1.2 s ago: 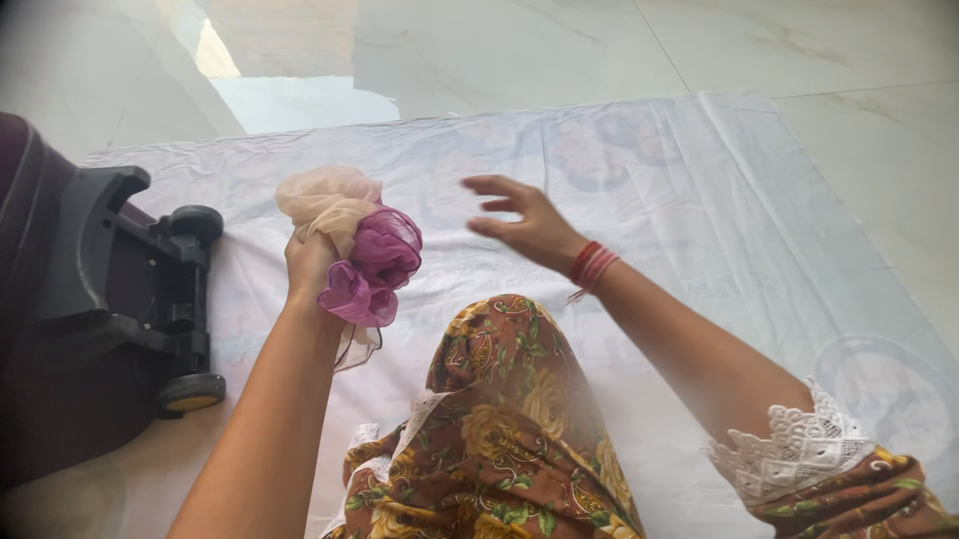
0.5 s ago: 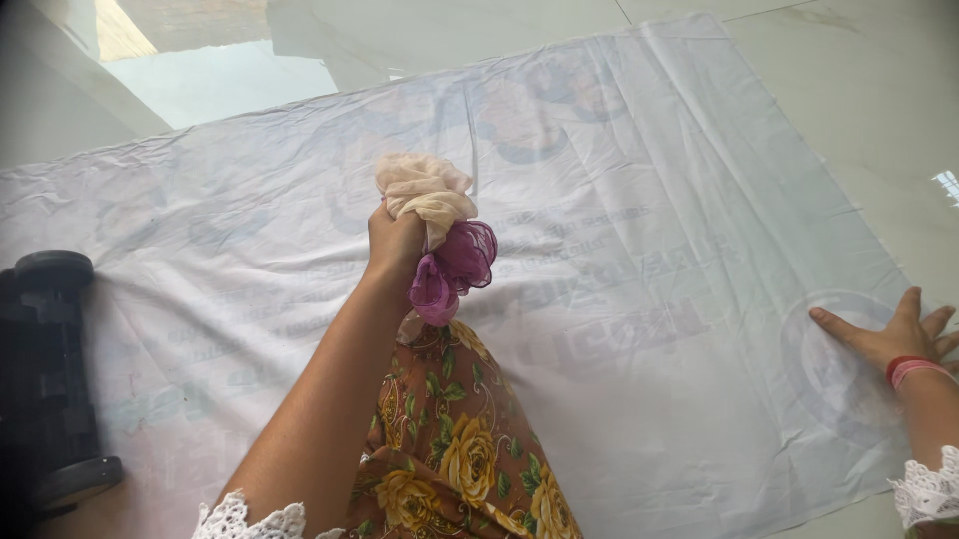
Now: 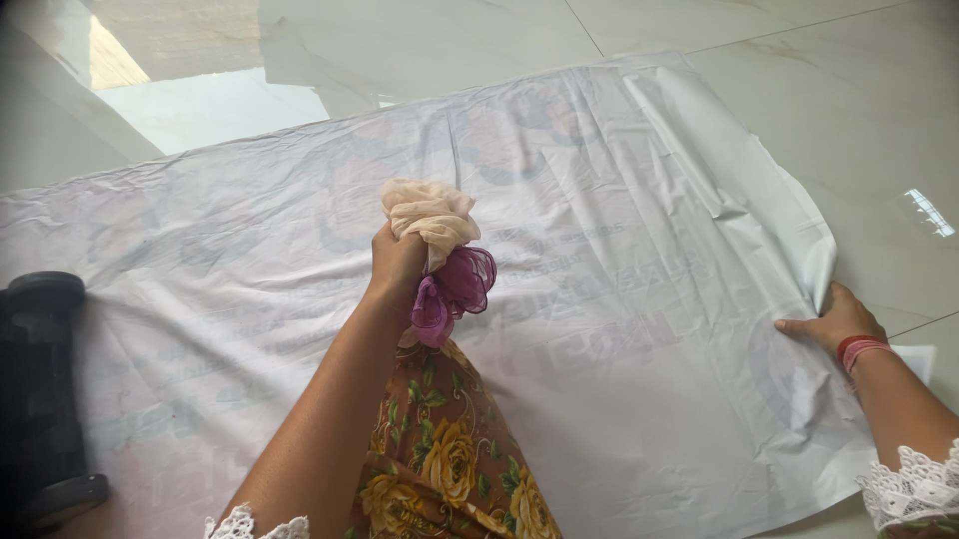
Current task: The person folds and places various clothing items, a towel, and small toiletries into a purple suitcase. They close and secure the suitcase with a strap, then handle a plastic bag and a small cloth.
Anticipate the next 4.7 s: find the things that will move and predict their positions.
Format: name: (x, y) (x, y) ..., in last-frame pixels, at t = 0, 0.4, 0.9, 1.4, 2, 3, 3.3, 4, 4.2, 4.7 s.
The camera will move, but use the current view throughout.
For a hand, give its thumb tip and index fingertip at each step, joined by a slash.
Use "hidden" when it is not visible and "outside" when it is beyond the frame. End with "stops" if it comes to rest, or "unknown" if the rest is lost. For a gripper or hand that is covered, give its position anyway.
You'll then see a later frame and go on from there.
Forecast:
cream and purple sheer scarf bundle: (439, 255) (365, 250) (213, 333) (208, 369) (265, 352) (271, 386) (276, 385) (295, 377) (305, 374) (327, 370)
large printed plastic banner: (502, 299) (486, 286) (386, 286) (365, 308) (350, 326) (379, 316) (380, 300) (398, 290) (403, 282) (384, 300)
left hand: (428, 227)/(435, 211) (348, 228)/(346, 189) (180, 313)/(179, 276) (185, 356)/(189, 322) (245, 346)/(249, 312) (259, 376)/(248, 352) (260, 375)/(253, 348) (276, 369)/(277, 335) (283, 368)/(285, 334) (310, 359)/(314, 324)
right hand: (777, 327)/(826, 291) (745, 259)/(749, 224) (465, 303)/(464, 257) (294, 424)/(271, 404) (525, 260)/(536, 283) (491, 339)/(489, 291) (607, 279)/(612, 244) (688, 279)/(690, 267) (725, 260)/(739, 233) (514, 308)/(480, 234)

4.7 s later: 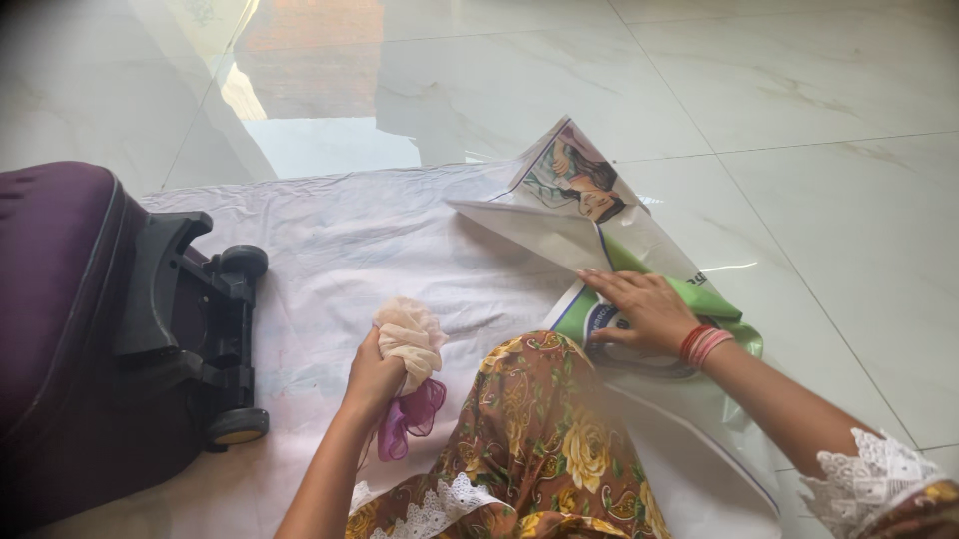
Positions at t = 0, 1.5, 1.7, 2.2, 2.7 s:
cream and purple sheer scarf bundle: (412, 370) (428, 378) (403, 395) (394, 400) (341, 414)
large printed plastic banner: (479, 314) (517, 315) (487, 314) (475, 313) (466, 313)
left hand: (400, 356)/(408, 326) (412, 367)/(408, 326) (386, 383)/(389, 345) (377, 388)/(383, 352) (352, 406)/(318, 358)
right hand: (596, 346)/(574, 269) (611, 275)/(605, 268) (662, 176)/(682, 158) (575, 342)/(528, 325) (692, 188)/(725, 148)

